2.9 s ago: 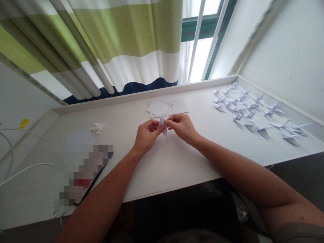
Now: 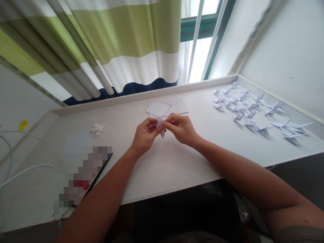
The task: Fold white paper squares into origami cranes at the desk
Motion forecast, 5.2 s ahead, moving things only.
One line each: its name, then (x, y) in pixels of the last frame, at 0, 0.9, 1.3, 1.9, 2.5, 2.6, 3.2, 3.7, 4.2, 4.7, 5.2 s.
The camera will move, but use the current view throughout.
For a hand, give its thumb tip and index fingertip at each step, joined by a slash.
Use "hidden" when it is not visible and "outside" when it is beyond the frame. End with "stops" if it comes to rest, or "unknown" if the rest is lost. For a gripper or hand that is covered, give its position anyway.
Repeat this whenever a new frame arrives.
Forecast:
partly folded white paper crane: (161, 126) (160, 130) (159, 125) (160, 121) (160, 123) (160, 123) (160, 131) (160, 135) (160, 134) (163, 134) (161, 130)
left hand: (167, 128)/(161, 123) (162, 132)/(161, 122) (164, 125)/(155, 120) (162, 122)/(162, 125) (163, 124)/(162, 128) (163, 124)/(163, 127) (166, 131)/(163, 136) (161, 137)/(162, 134) (162, 136)/(161, 135) (161, 134)/(162, 137) (162, 129)/(162, 128)
right hand: (160, 123)/(164, 128) (159, 131)/(159, 128) (161, 124)/(164, 128) (160, 121)/(163, 125) (159, 124)/(164, 128) (159, 123)/(164, 127) (161, 128)/(161, 126) (163, 135)/(162, 134) (165, 135)/(164, 136) (167, 133)/(163, 137) (161, 129)/(164, 132)

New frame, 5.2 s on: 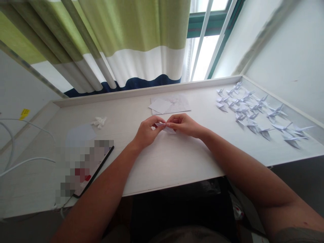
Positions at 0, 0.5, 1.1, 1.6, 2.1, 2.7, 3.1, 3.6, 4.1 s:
left hand: (165, 125)/(165, 124) (167, 121)/(165, 126) (169, 125)/(167, 129) (170, 124)/(169, 125) (172, 127)/(169, 124) (171, 128)/(168, 126) (171, 128)/(167, 126) (169, 125)/(166, 123) (169, 122)/(166, 124)
right hand: (165, 125)/(167, 128) (165, 118)/(169, 121) (167, 127)/(165, 129) (166, 125)/(168, 125) (167, 126)/(168, 127) (165, 126)/(170, 124) (166, 126)/(172, 121) (164, 124)/(168, 120) (165, 124)/(166, 126)

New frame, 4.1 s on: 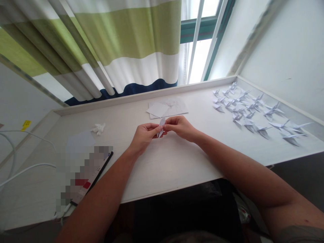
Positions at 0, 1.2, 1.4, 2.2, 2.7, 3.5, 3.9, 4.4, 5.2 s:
left hand: (166, 126)/(164, 128) (167, 128)/(164, 130) (168, 128)/(164, 130) (167, 128)/(163, 130) (168, 127)/(165, 132) (163, 125)/(159, 130) (161, 124)/(157, 129) (158, 122)/(156, 129) (163, 125)/(161, 134)

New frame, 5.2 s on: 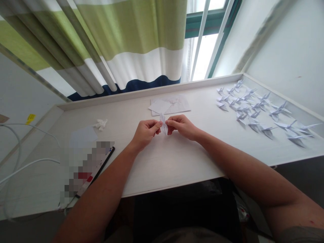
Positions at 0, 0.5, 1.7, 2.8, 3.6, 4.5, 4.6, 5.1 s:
left hand: (165, 122)/(162, 131) (166, 122)/(161, 129) (166, 122)/(164, 121) (164, 123)/(162, 125) (164, 124)/(161, 124) (164, 121)/(164, 119) (164, 121)/(164, 118) (165, 122)/(161, 120)
right hand: (163, 122)/(168, 130) (164, 122)/(170, 130) (162, 121)/(165, 122) (162, 122)/(163, 124) (162, 122)/(164, 124) (162, 123)/(162, 123) (162, 124)/(163, 123) (160, 123)/(166, 122)

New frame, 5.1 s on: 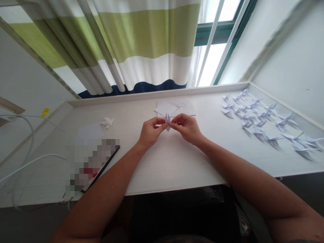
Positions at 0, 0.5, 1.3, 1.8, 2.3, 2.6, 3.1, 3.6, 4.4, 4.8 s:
partly folded white paper crane: (168, 122) (168, 124) (168, 126) (168, 128) (167, 128) (164, 128) (163, 128) (165, 127) (168, 130) (170, 129)
left hand: (172, 124)/(167, 122) (172, 126)/(167, 123) (173, 126)/(169, 127) (173, 127)/(172, 132) (172, 126)/(170, 130) (170, 124)/(168, 128) (168, 125)/(167, 130) (171, 125)/(169, 128) (175, 129)/(172, 133) (176, 130)/(174, 133)
right hand: (167, 125)/(172, 124) (167, 124)/(170, 125) (169, 124)/(171, 128) (170, 126)/(171, 130) (168, 125)/(171, 127) (166, 133)/(164, 131) (165, 134)/(162, 134) (168, 126)/(168, 126) (169, 124)/(172, 126) (172, 121)/(176, 124)

